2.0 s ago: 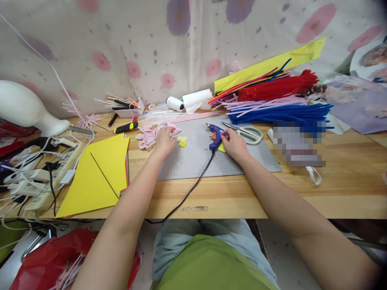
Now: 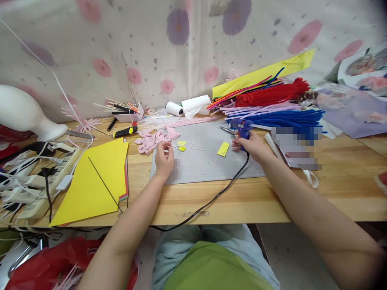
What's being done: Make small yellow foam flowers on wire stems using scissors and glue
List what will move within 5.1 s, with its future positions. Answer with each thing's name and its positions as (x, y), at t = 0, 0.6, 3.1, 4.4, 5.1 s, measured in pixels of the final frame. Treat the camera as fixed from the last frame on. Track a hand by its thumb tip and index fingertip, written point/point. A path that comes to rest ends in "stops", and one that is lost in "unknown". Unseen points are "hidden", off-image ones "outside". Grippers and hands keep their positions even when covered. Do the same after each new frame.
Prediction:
blue hot glue gun: (241, 131) (224, 127) (225, 133) stops
long dark wire stems: (106, 185) (106, 185) hidden (186, 77) (186, 111)
left hand: (171, 147)/(170, 145) (155, 144)/(156, 143) unknown
right hand: (235, 141)/(236, 135) (220, 139)/(218, 132) (220, 144)/(224, 137) stops

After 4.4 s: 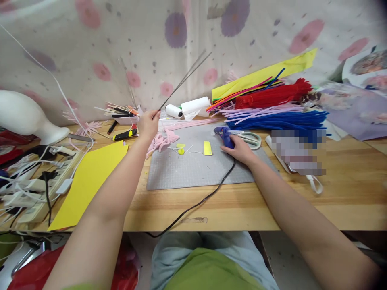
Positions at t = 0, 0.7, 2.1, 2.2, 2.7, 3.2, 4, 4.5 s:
long dark wire stems: (183, 81) (185, 114) (178, 119) stops
left hand: (160, 114)/(161, 114) (164, 123)/(164, 113) (176, 151)/(178, 148) (178, 149)/(180, 147) stops
right hand: (221, 147)/(223, 140) (221, 147)/(223, 140) (206, 147)/(203, 147) (207, 148)/(204, 148) (204, 148)/(200, 146) (185, 147)/(180, 140) (184, 146)/(178, 138) (190, 136)/(187, 126)

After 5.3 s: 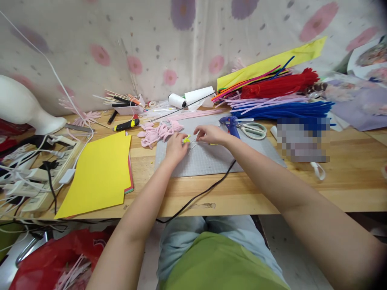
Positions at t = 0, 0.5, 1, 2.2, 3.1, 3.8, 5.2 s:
white-handled scissors: (250, 129) (250, 129) (250, 129) (250, 129) (256, 135) (220, 145) (210, 141)
left hand: (187, 143)/(188, 138) (189, 148)/(187, 146) (175, 138)/(177, 145) (190, 133)/(189, 135) (186, 139)/(184, 137) (188, 140)/(185, 134) (190, 143)/(187, 134)
right hand: (200, 140)/(194, 136) (191, 134)/(188, 128) (193, 133)/(190, 127) (194, 137)/(195, 128) (256, 137)/(263, 138) (218, 155)/(219, 150) (207, 148)/(213, 147)

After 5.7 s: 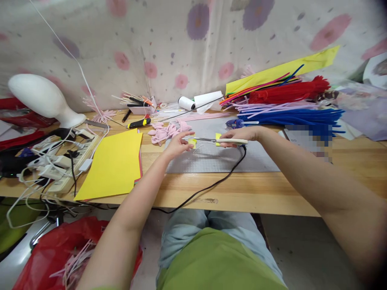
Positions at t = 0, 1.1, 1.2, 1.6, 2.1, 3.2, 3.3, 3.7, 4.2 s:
white-handled scissors: (223, 141) (216, 141) stops
small yellow foam cutout: (193, 143) (190, 144) (189, 145) (179, 155) (178, 152) (186, 139) (187, 140) (190, 139) (190, 140)
left hand: (195, 147)/(195, 133) (191, 146)/(196, 128) (189, 146)/(194, 128) (180, 156)/(184, 145) (178, 154)/(180, 142) (190, 138)/(187, 134) (191, 139)/(188, 134) (193, 140)/(190, 133) (195, 141)/(192, 134)
right hand: (220, 150)/(223, 149) (212, 148)/(220, 146) stops

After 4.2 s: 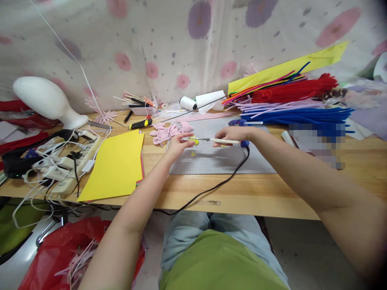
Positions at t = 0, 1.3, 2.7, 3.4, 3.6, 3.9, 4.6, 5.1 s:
white-handled scissors: (218, 141) (220, 142) (254, 133) (257, 136) stops
small yellow foam cutout: (192, 140) (193, 143) (182, 144) stops
short thin white stem: hidden hidden (206, 145) (206, 145) (202, 147) (201, 145) (189, 144) (189, 146)
left hand: (197, 142)/(194, 135) (195, 147)/(197, 131) (177, 137)/(177, 133) (186, 139)/(185, 145) (184, 141)/(183, 141) (186, 140)/(186, 138) (187, 143)/(189, 143) (189, 145)/(188, 143)
right hand: (213, 148)/(222, 147) (217, 151)/(223, 148) (253, 135)/(255, 131) (214, 146)/(212, 147) (206, 145)/(205, 145) (204, 143)/(202, 143) (215, 143)/(216, 144) (229, 134)/(235, 135)

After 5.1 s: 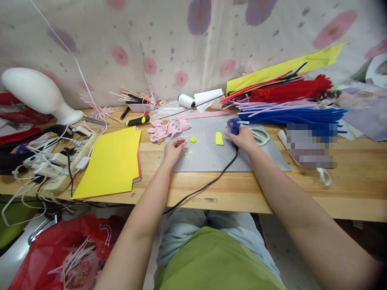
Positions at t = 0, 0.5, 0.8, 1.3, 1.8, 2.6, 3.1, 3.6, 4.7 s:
blue hot glue gun: (235, 126) (222, 131) (215, 135) (212, 138) (212, 138) (215, 137) (237, 122) (231, 127) (231, 129)
short thin white stem: (187, 144) (189, 142) (190, 140) (189, 142) (190, 142) (191, 141) (178, 136) (178, 137) (193, 144)
left hand: (186, 143)/(186, 140) (188, 140)/(188, 140) (188, 141)/(188, 142) (189, 142)/(189, 143) (189, 142)/(189, 143) (192, 142)/(191, 141) (176, 132)/(174, 135) (176, 133)/(174, 136) (192, 141)/(189, 142)
right hand: (226, 132)/(232, 134) (216, 137)/(216, 137) (209, 142)/(211, 143) (207, 145)/(206, 144) (206, 145)/(205, 144) (209, 144)/(209, 143) (228, 127)/(229, 131) (229, 135)/(239, 132) (199, 141)/(199, 141)

